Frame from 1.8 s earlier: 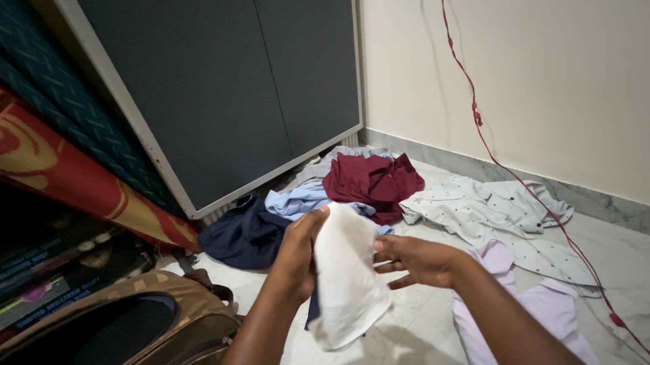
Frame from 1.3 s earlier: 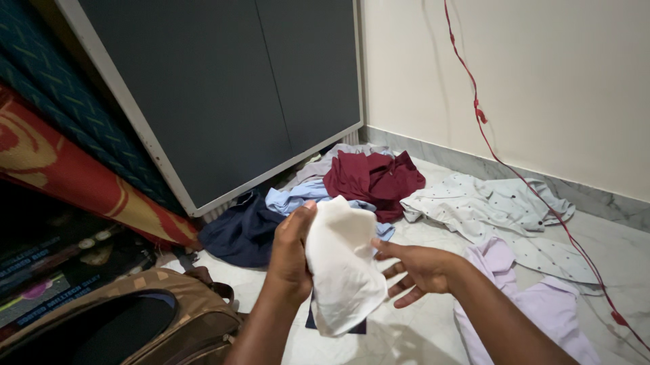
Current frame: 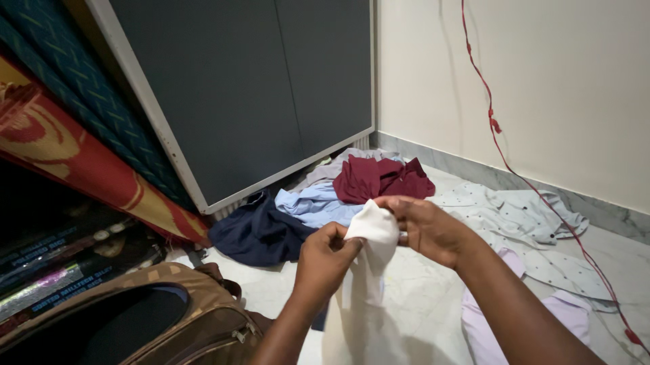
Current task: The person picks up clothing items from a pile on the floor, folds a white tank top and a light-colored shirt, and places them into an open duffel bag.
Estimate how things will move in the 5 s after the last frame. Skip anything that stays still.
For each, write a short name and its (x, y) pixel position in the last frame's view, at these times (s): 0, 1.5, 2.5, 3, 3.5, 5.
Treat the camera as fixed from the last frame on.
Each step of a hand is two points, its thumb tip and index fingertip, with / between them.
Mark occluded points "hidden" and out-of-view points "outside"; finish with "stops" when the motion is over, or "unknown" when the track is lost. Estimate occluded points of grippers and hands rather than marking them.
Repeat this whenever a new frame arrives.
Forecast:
white tank top: (364, 269) (348, 240) (318, 232) (355, 266) (350, 265) (358, 267)
left hand: (360, 241)/(356, 243) (278, 220)/(274, 224) (293, 225)/(305, 209) (320, 219)/(346, 204) (287, 223)/(324, 210) (243, 215)/(255, 233)
right hand: (390, 206)/(373, 208) (438, 181)/(428, 189) (409, 153)/(399, 162) (408, 184)/(388, 193) (406, 206)/(386, 215) (451, 175)/(432, 188)

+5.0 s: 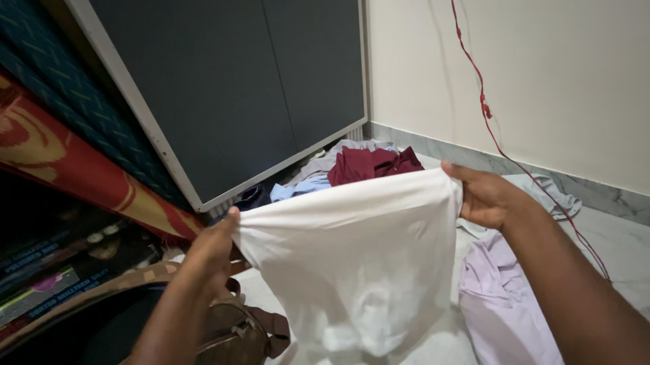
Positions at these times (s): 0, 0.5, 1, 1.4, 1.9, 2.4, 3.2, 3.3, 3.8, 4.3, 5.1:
white tank top: (353, 259) (366, 246) (379, 251) (364, 232) (356, 235) (354, 227) (352, 219) (352, 218) (379, 273) (350, 262) (367, 228)
left hand: (234, 211)/(248, 228) (260, 202)/(272, 216) (265, 210)/(284, 217) (251, 189)/(261, 209) (244, 180)/(253, 198) (240, 180)/(245, 187) (229, 175)/(239, 182) (223, 178)/(232, 183) (260, 162)/(283, 169) (350, 183)/(344, 196) (333, 215)/(334, 186)
right hand: (445, 161)/(427, 176) (440, 163)/(426, 175) (446, 156)/(435, 154) (448, 147)/(426, 153) (458, 156)/(441, 168) (462, 148)/(451, 154) (449, 155)/(442, 159) (454, 148)/(449, 151) (415, 213)/(396, 214) (368, 210)/(353, 210) (369, 159)/(358, 157)

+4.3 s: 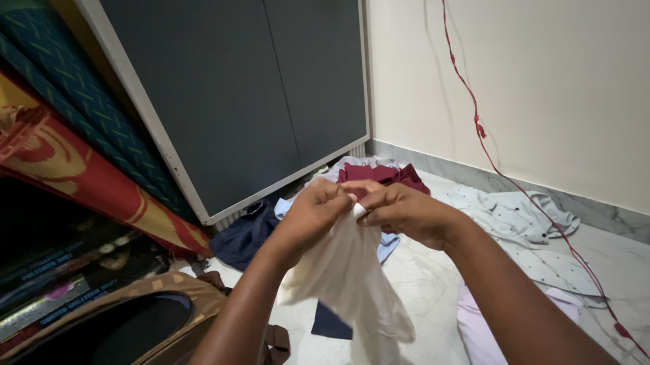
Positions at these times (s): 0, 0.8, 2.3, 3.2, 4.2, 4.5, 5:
white tank top: (350, 274) (364, 240) (375, 262) (359, 287) (369, 256) (348, 267) (349, 289)
left hand: (351, 197)/(345, 210) (334, 228)/(335, 200) (336, 209)/(320, 172) (337, 207)/(363, 218) (317, 225)/(324, 235) (315, 199)/(322, 208) (320, 217)/(347, 232)
right hand: (368, 224)/(353, 223) (369, 174)/(358, 173) (427, 175)/(403, 175) (391, 242)/(371, 253) (409, 220)/(396, 224) (392, 281)/(379, 273) (381, 265)/(362, 255)

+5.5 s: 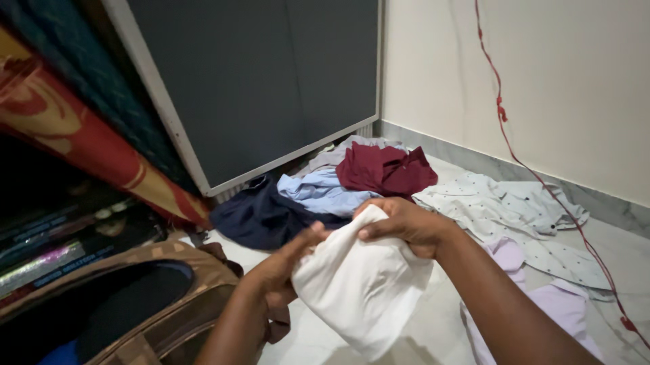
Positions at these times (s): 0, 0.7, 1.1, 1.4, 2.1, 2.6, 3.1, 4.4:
white tank top: (364, 282) (195, 242) outside outside outside outside outside hidden
left hand: (319, 225)/(339, 242) (196, 235)/(218, 223) outside/(0, 314) outside outside (54, 329)/(48, 317) (48, 291)/(46, 283) (299, 226)/(297, 223)
right hand: (360, 235)/(354, 219) (250, 235)/(251, 234) (85, 310)/(86, 293) outside (117, 363)/(132, 349) (112, 333)/(113, 325) (95, 295)/(85, 281) (345, 233)/(343, 221)

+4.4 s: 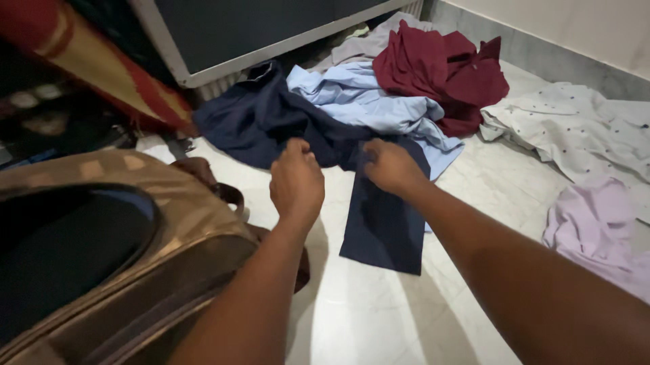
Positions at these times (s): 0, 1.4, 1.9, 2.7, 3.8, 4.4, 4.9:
lilac collared shirt: (601, 231) (593, 299) (645, 221) outside (504, 126) outside hidden
left hand: (309, 154)/(305, 148) (491, 174)/(480, 167) (478, 81)/(449, 104) outside (397, 45)/(373, 43) outside outside
right hand: (369, 166)/(368, 149) (541, 228)/(554, 225) (496, 130)/(477, 119) (456, 171)/(457, 153) (482, 153)/(440, 123) outside (519, 129)/(494, 82)

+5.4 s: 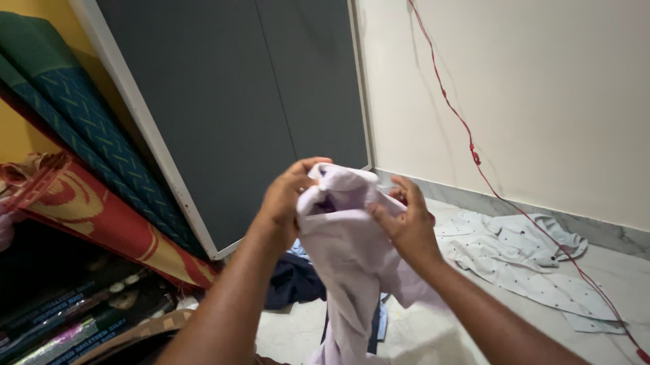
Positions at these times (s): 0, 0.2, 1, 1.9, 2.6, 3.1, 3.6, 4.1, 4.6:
lilac collared shirt: (350, 259) (345, 251) (370, 246) (356, 264) (324, 269) (344, 281) (348, 258) (375, 250) (362, 239)
left hand: (315, 188)/(326, 169) (309, 163)/(324, 156) (286, 109)/(297, 119) (256, 138)/(247, 153) (269, 151)/(266, 132) (339, 170)/(314, 126) (283, 151)/(266, 142) (274, 182)/(261, 166) (266, 111)/(260, 127)
right hand: (372, 205)/(387, 185) (365, 210)/(363, 218) (383, 132)/(376, 126) (391, 173)/(394, 163) (366, 219)/(356, 224) (335, 233)/(357, 237) (400, 200)/(403, 194) (427, 162)/(411, 156) (432, 152)/(423, 151)

